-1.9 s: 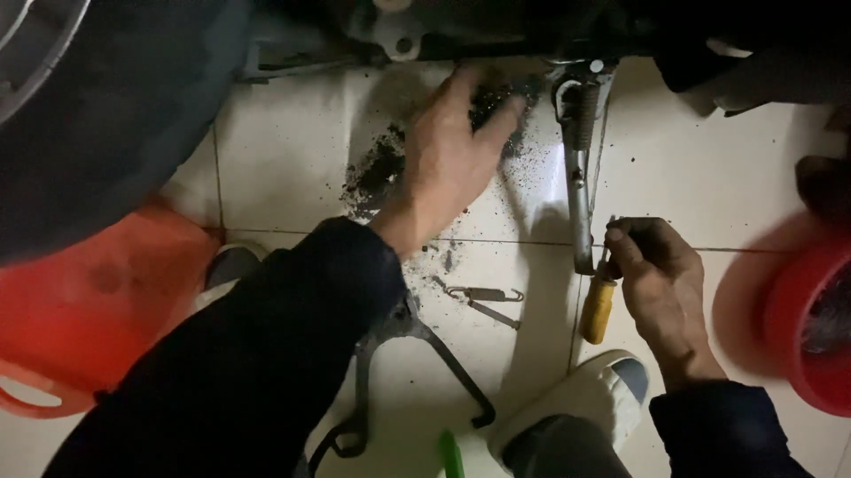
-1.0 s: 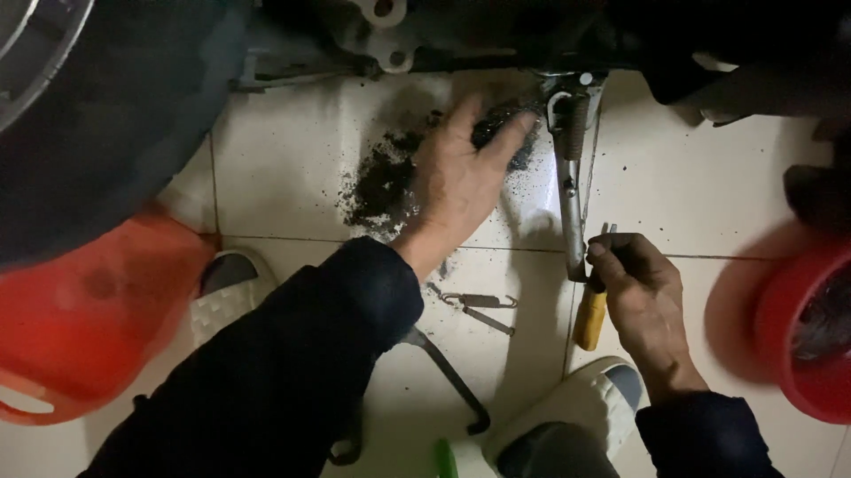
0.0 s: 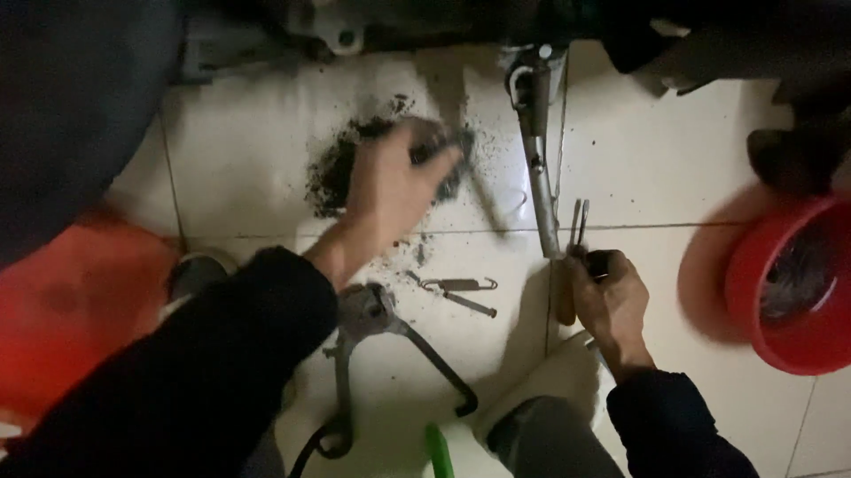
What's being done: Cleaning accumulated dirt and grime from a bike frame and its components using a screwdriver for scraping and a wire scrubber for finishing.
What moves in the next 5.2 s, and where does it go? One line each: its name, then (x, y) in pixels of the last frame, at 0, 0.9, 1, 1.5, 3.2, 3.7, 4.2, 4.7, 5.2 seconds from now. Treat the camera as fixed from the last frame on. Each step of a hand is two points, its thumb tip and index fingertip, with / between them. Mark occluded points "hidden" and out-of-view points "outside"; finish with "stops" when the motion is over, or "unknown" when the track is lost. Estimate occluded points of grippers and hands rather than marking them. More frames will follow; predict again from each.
wire scrubber: (439, 153) (401, 369) (396, 394) (400, 416) hidden (398, 399) stops
yellow-handled screwdriver: (572, 272) (603, 249) (594, 257) stops
metal spring and bolt: (461, 292) (461, 292) (461, 292) (461, 287) (518, 293) stops
dark patterned rag: (791, 153) (791, 153) (791, 153) (791, 153) outside (794, 221) (686, 401) (585, 386) (430, 362)
left hand: (468, 155)/(449, 147) (412, 366)/(401, 320) (410, 386)/(404, 358) (414, 427)/(406, 407) unknown
right hand: (567, 260)/(587, 263) (605, 248)/(614, 246) (594, 249)/(610, 256) (456, 302)/(459, 285) (813, 161)/(833, 145) unknown

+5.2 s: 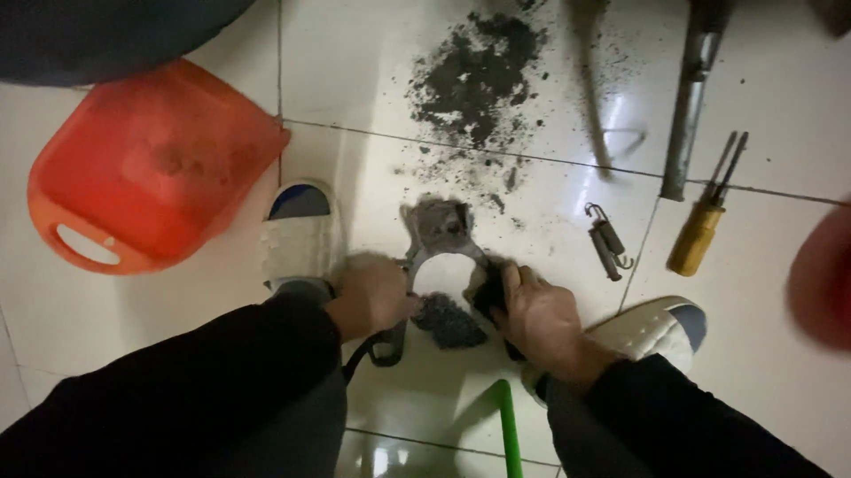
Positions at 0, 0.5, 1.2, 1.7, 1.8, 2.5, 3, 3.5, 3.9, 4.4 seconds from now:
dark patterned rag: (493, 292) (532, 297) (540, 274) (540, 325) stops
forked metal center stand: (443, 244) (465, 231) (467, 215) (465, 245) stops
left hand: (420, 294)/(387, 307) (434, 285)/(405, 303) (435, 272)/(402, 286) (49, 368)/(101, 331) outside outside outside outside outside outside
right hand: (502, 307)/(509, 268) (508, 300)/(528, 279) (526, 277)/(547, 248) outside outside outside outside outside outside outside

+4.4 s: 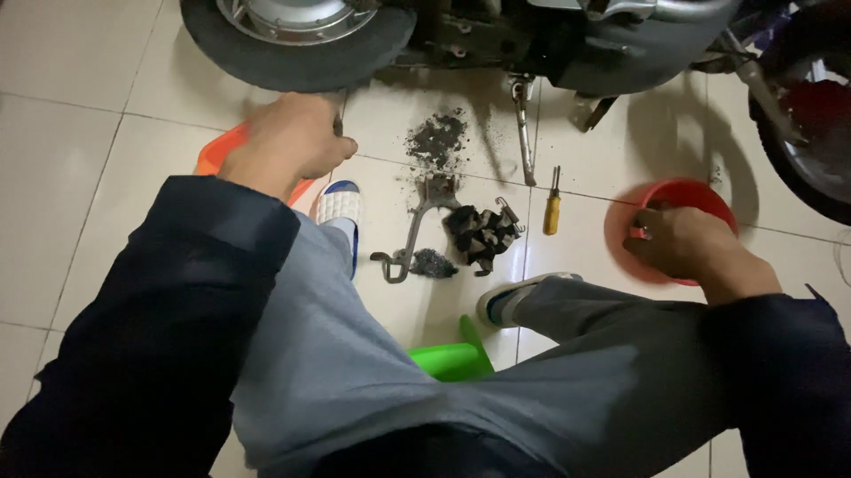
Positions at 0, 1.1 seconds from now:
right hand: (684, 258)/(628, 246) (700, 244)/(636, 249)

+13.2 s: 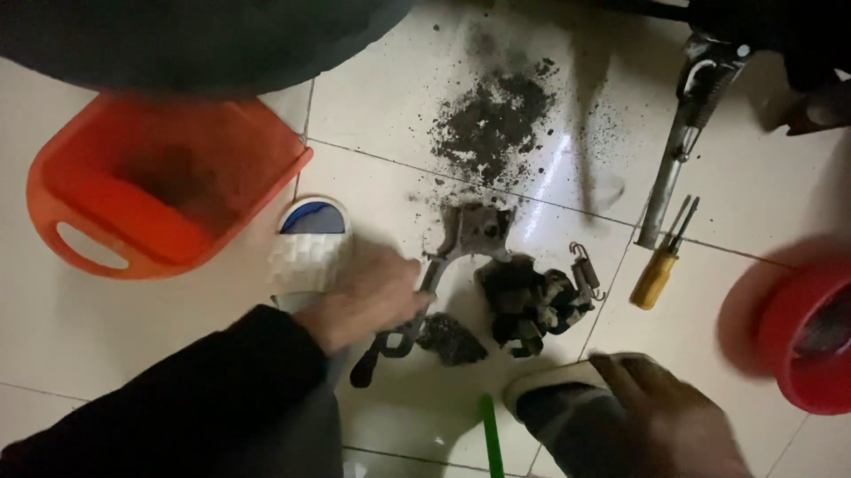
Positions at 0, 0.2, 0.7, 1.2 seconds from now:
dark patterned rag: (529, 303) (529, 303) (539, 315) (605, 356)
left hand: (434, 297)/(403, 281) (437, 312)/(398, 312) (428, 318)/(396, 325) (434, 327)/(404, 316)
right hand: (585, 400)/(573, 374) (520, 371)/(540, 305) (551, 344)/(550, 323) (609, 367)/(606, 359)

